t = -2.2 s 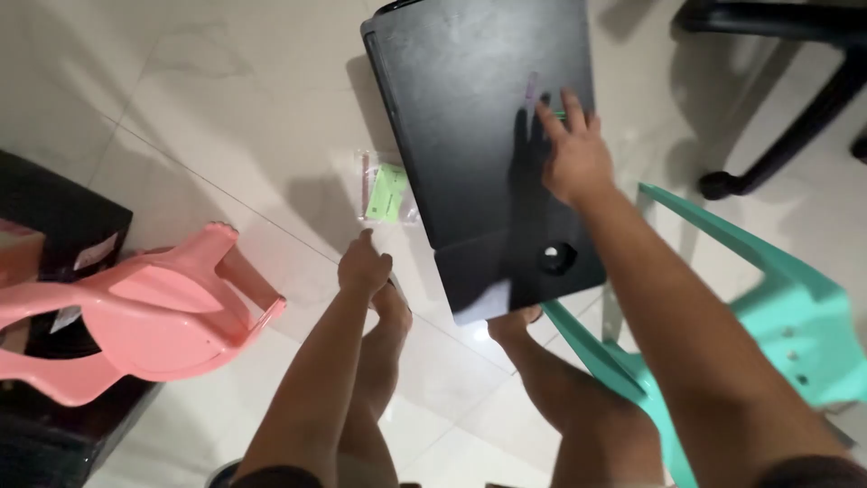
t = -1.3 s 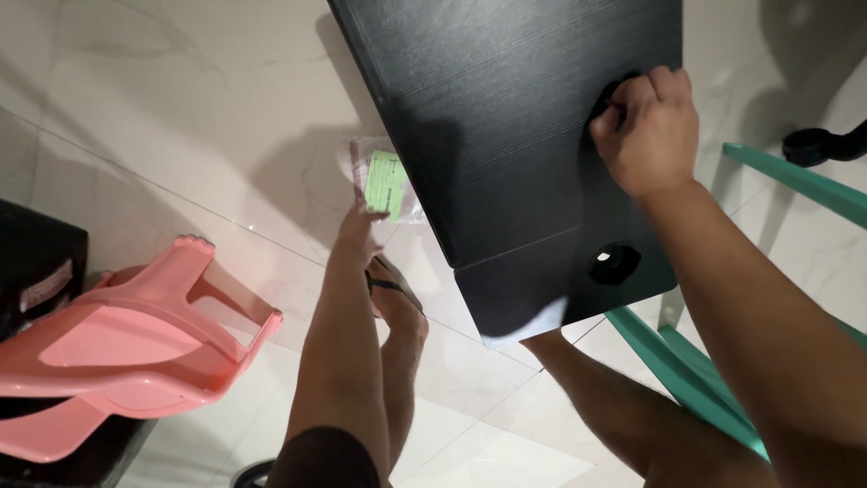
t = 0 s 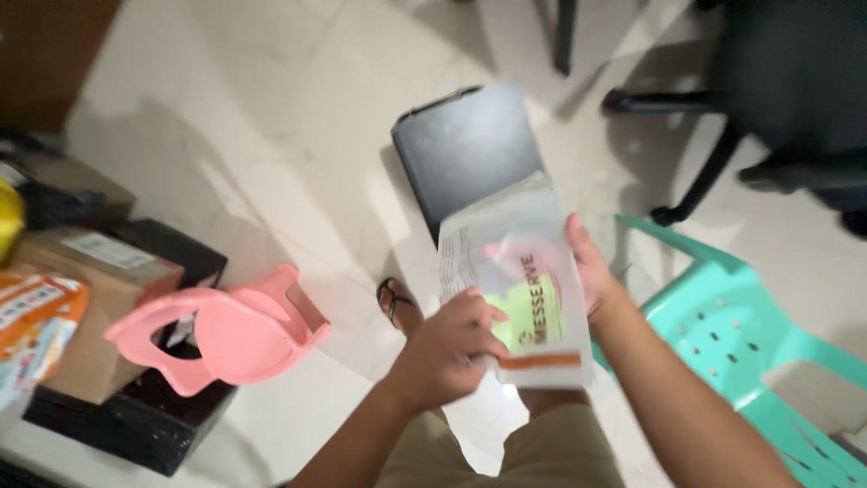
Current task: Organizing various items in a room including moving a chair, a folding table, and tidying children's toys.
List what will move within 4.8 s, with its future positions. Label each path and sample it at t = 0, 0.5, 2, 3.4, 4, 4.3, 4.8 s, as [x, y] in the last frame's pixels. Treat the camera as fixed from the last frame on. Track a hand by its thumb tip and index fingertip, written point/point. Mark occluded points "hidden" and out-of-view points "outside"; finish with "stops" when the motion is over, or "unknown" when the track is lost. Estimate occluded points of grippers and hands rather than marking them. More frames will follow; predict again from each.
clear plastic bag with green card: [515, 282] outside outside outside outside outside outside
left hand: [482, 355]/[501, 355] outside outside outside outside outside outside

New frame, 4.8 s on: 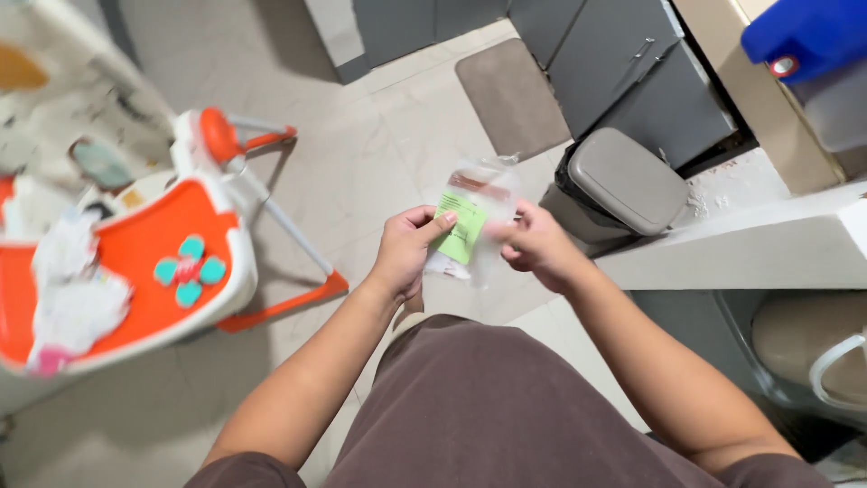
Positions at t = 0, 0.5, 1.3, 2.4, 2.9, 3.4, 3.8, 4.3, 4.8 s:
clear plastic bag with green card: [469, 224] [546, 134] [680, 32] [602, 64] [592, 151] [615, 170] [615, 170] [615, 170] hidden
left hand: [449, 216]/[457, 220] [536, 51]/[555, 60] outside [626, 28]/[619, 41] [634, 77]/[632, 80] [626, 64]/[632, 65] [607, 41]/[604, 43] [674, 123]/[662, 126] [678, 122]/[665, 123]
right hand: [494, 230]/[483, 203] [575, 85]/[575, 83] outside [632, 24]/[632, 27] [612, 118]/[607, 124] [595, 133]/[599, 145] [561, 87]/[561, 88] [586, 133]/[593, 126] [652, 129]/[643, 132]

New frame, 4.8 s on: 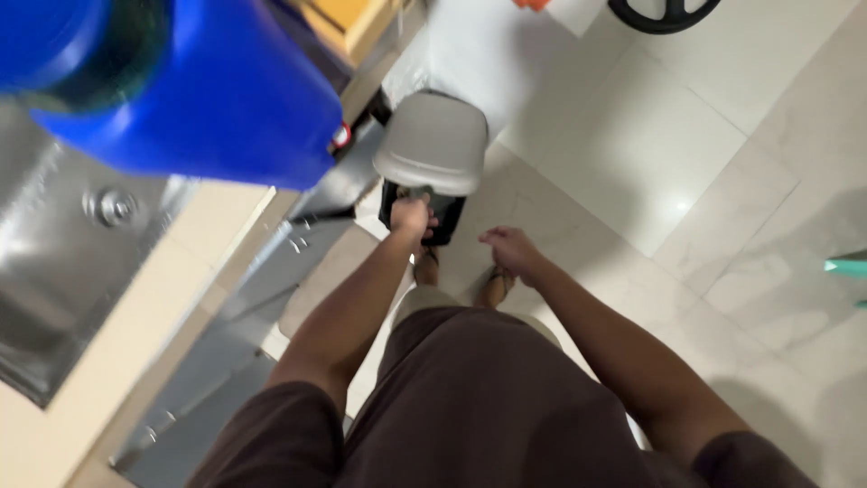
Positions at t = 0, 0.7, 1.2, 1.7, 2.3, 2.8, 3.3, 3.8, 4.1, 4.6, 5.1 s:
teal plastic chair: [848, 267] [848, 267] [848, 267] [848, 267] [848, 267] [848, 267] outside outside outside outside outside
gray trash bin lid: [432, 142] [430, 153] [452, 146] [452, 146] hidden hidden hidden hidden hidden hidden hidden
left hand: [426, 196]/[428, 206] [417, 187]/[418, 197] [564, 240]/[551, 254] outside outside outside outside outside outside outside outside
right hand: [482, 238]/[481, 241] [476, 191]/[472, 196] [597, 270]/[591, 260] outside outside outside outside outside outside outside outside

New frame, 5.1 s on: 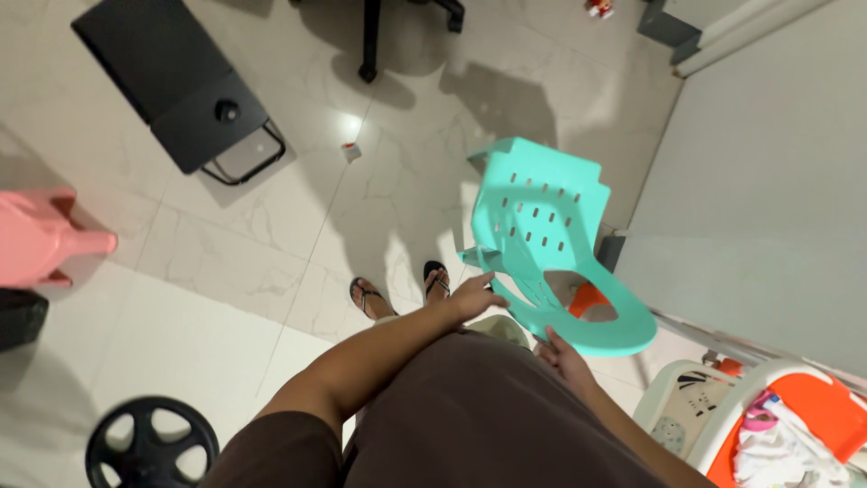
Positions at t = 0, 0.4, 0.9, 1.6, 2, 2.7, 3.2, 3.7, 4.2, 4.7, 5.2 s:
black folding lap table: [169, 75] [169, 75] [169, 75] [169, 75] [169, 75] [169, 75] [169, 75] [169, 75] [169, 66] [204, 70] [194, 46]
teal plastic chair: [545, 241] [555, 211] [555, 211] hidden hidden hidden hidden hidden hidden hidden hidden
left hand: [505, 306]/[492, 275] [473, 251]/[473, 235] [278, 200]/[300, 199] [106, 139]/[121, 137] outside outside outside [20, 27]/[26, 41] [138, 121]/[135, 136] [158, 120]/[151, 140] [148, 106]/[152, 127]
right hand: [550, 327]/[543, 343] [509, 267]/[499, 266] [375, 215]/[365, 216] [193, 97]/[192, 105] outside outside outside outside [178, 25]/[191, 18] [176, 31]/[188, 39] outside/[160, 5]

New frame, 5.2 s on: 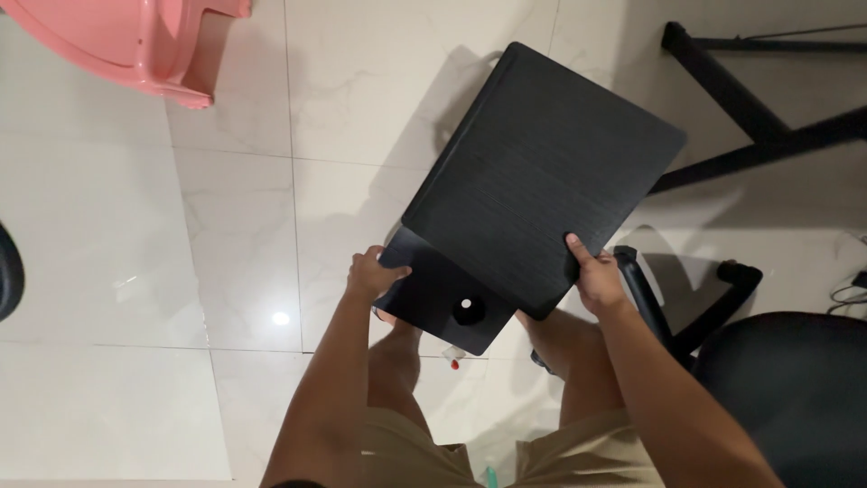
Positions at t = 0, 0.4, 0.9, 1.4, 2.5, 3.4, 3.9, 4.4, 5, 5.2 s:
black folding lap table: [526, 197] [504, 194] [495, 194] [512, 186] [490, 483] outside outside outside outside outside
left hand: [409, 273]/[381, 252] [400, 266]/[371, 238] [418, 233]/[389, 204] [459, 221]/[427, 220] outside unknown
right hand: [573, 237]/[570, 240] [555, 238]/[545, 251] [523, 257]/[522, 262] [548, 256]/[527, 266] outside unknown

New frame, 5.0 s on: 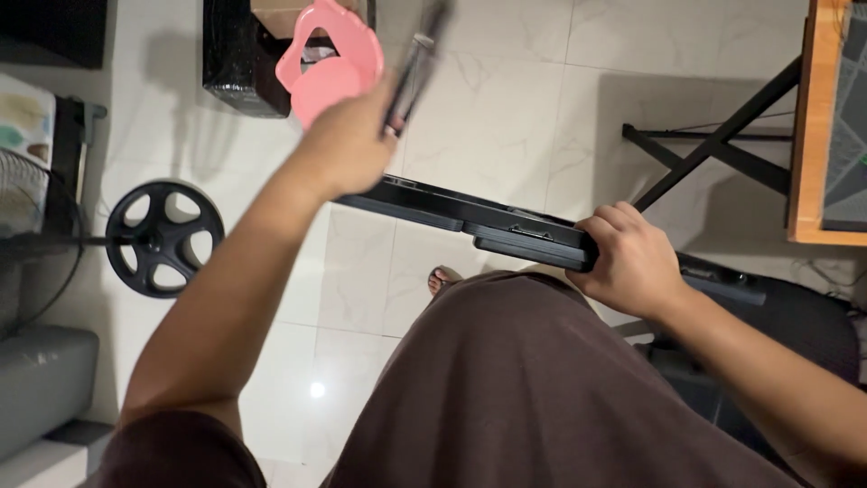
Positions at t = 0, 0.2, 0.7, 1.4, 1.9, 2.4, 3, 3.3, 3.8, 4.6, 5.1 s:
black folding lap table: [522, 235] [528, 207] [590, 69] outside outside outside outside outside outside outside outside
left hand: [393, 130]/[388, 79] [466, 188]/[439, 116] [528, 60]/[535, 45] outside outside outside outside outside outside outside outside
right hand: [572, 267]/[582, 234] [579, 239]/[589, 206] [656, 98]/[652, 67] outside outside outside outside outside outside outside outside

